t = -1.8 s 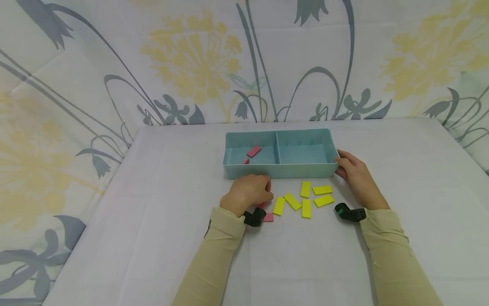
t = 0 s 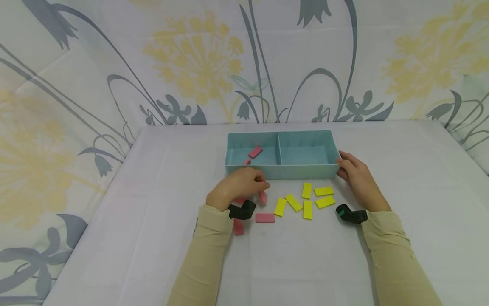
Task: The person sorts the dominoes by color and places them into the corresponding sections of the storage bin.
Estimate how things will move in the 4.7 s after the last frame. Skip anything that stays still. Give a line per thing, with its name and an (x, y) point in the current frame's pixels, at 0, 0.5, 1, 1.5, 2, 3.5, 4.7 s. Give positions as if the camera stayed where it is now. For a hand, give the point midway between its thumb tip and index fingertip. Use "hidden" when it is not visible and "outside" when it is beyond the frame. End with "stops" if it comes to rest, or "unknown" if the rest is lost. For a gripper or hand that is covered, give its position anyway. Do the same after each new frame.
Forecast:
pink domino: (263, 196) (269, 190) (269, 187) (267, 178) (263, 162) (245, 150) hidden
left hand: (267, 188) (269, 190) (269, 188) (269, 176) (262, 161) (249, 149) (248, 158)

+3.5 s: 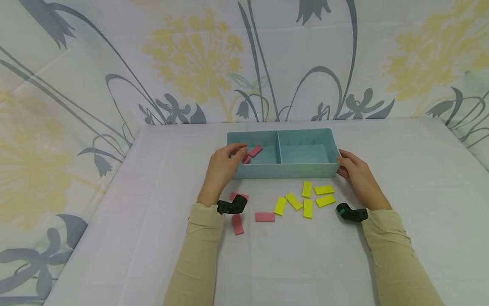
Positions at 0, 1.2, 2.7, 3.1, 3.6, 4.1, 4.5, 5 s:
pink domino: (244, 149) hidden (237, 158) stops
left hand: (248, 148) (247, 157) (239, 177) (234, 189) (235, 193) (241, 196) stops

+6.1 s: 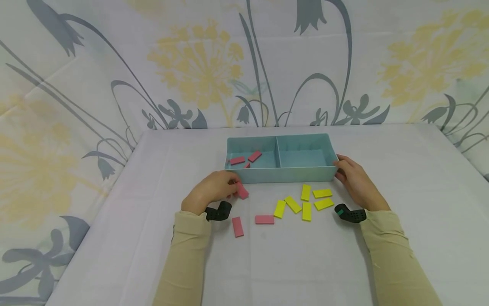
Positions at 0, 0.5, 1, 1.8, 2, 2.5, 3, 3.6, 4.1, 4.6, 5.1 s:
pink domino: (241, 190) (243, 187) (247, 185) (247, 177) (246, 174) (246, 170) (247, 163) (251, 154) (258, 155) (263, 158) (264, 159)
left hand: (242, 187) (245, 185) (248, 184) (246, 172) (246, 170) (246, 167) (248, 163) (251, 154) (258, 155) (265, 158) (264, 157)

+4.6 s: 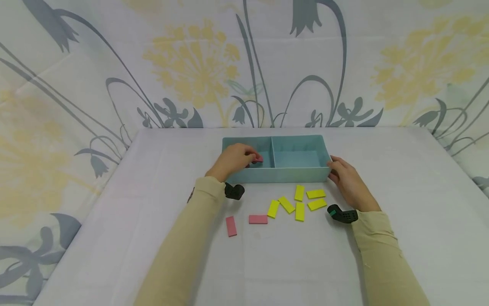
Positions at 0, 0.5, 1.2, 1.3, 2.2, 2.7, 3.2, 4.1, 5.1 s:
left hand: (260, 158) (259, 157) (259, 157) (258, 156) (259, 160) (261, 179) (264, 198) (267, 220) (268, 211)

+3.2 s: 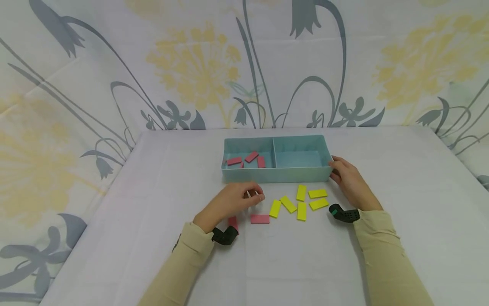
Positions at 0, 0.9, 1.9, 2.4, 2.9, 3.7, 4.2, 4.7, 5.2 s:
pink domino: (260, 218) (263, 220) (264, 212) (262, 206) (261, 200) (259, 191) (252, 175) (247, 165) (247, 158)
left hand: (265, 198) (268, 219) (270, 211) (268, 208) (266, 200) (260, 193) (254, 179) (249, 168) (249, 161)

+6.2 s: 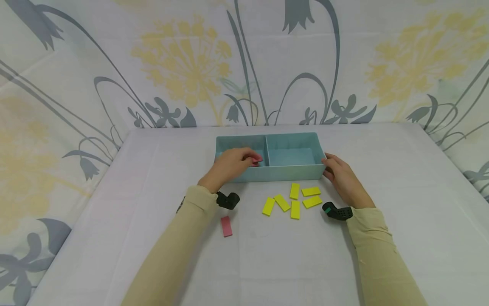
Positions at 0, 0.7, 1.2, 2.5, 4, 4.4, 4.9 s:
pink domino: (255, 163) hidden hidden (253, 152) (249, 156) stops
left hand: (258, 159) (262, 159) (262, 157) (256, 158) (241, 172) (241, 192) (234, 199)

